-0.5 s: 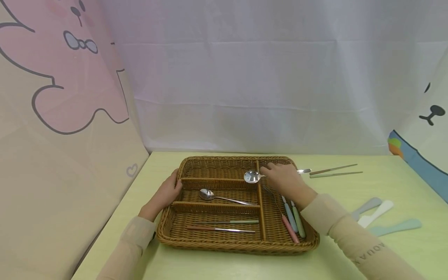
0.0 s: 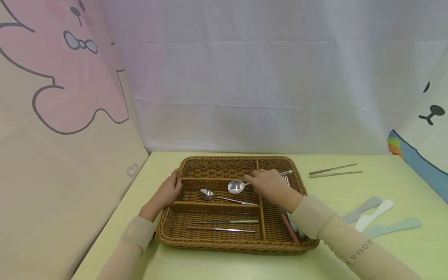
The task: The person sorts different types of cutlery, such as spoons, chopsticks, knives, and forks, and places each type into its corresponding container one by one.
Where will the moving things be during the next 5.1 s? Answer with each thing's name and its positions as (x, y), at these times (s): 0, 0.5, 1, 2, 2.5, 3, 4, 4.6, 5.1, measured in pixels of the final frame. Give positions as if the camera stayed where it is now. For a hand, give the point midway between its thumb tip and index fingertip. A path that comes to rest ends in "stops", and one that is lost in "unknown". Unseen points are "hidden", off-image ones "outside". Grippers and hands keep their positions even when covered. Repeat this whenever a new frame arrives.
round metal spoon: (259, 180) (246, 186) (234, 191) (226, 199) (225, 202) stops

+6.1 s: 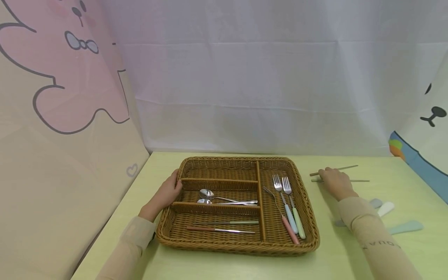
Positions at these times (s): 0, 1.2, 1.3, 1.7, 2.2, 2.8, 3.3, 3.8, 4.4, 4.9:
green-handled metal chopstick: (340, 180) (339, 179) (337, 177) (324, 174) (299, 179) (274, 190) (255, 201) (239, 212) (226, 225) (223, 232)
right hand: (322, 180) (317, 174) (314, 173) (300, 173) (278, 178) (255, 190) (236, 202) (222, 217) (219, 234) (222, 241)

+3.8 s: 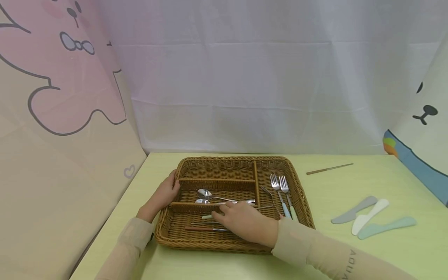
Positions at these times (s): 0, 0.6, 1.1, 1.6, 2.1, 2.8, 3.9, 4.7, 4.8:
green-handled metal chopstick: (237, 212) (224, 224) (221, 231) (221, 237) stops
right hand: (221, 217) (217, 234) (220, 241) (222, 243) (224, 226) (248, 194) (293, 166) (314, 171) (314, 171)

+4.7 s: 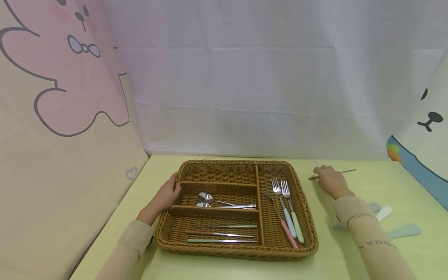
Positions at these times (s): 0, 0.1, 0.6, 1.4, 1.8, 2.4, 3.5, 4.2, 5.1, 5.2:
pink-handled metal chopstick: (333, 174) (332, 174) (334, 176) (341, 184) (343, 184) (343, 181) (301, 182) (275, 196) (246, 211) (243, 212)
right hand: (316, 176) (317, 176) (319, 179) (317, 178) (317, 176) (316, 172) (278, 179) (254, 192) (227, 214) (225, 217)

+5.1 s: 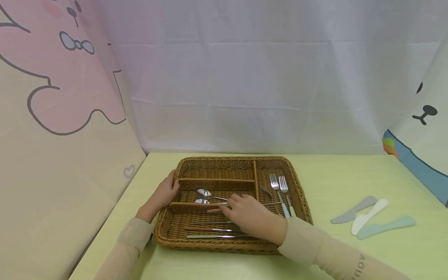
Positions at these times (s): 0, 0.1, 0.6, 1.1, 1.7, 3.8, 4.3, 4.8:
pink-handled metal chopstick: (244, 207) (242, 208) (230, 218) (223, 222) stops
right hand: (226, 211) (224, 213) (216, 223) (219, 231) (222, 235) (287, 183) (312, 186) (332, 195)

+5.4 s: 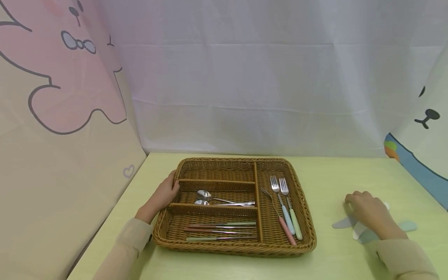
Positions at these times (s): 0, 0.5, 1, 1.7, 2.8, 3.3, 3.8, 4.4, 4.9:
gray plastic knife: (351, 219) (355, 216) (351, 214) (342, 202) (302, 177) (274, 170) (255, 172) (241, 171) (230, 172)
right hand: (348, 207) (357, 212) (354, 212) (347, 205) (309, 180) (281, 172) (259, 171) (246, 173) (236, 174)

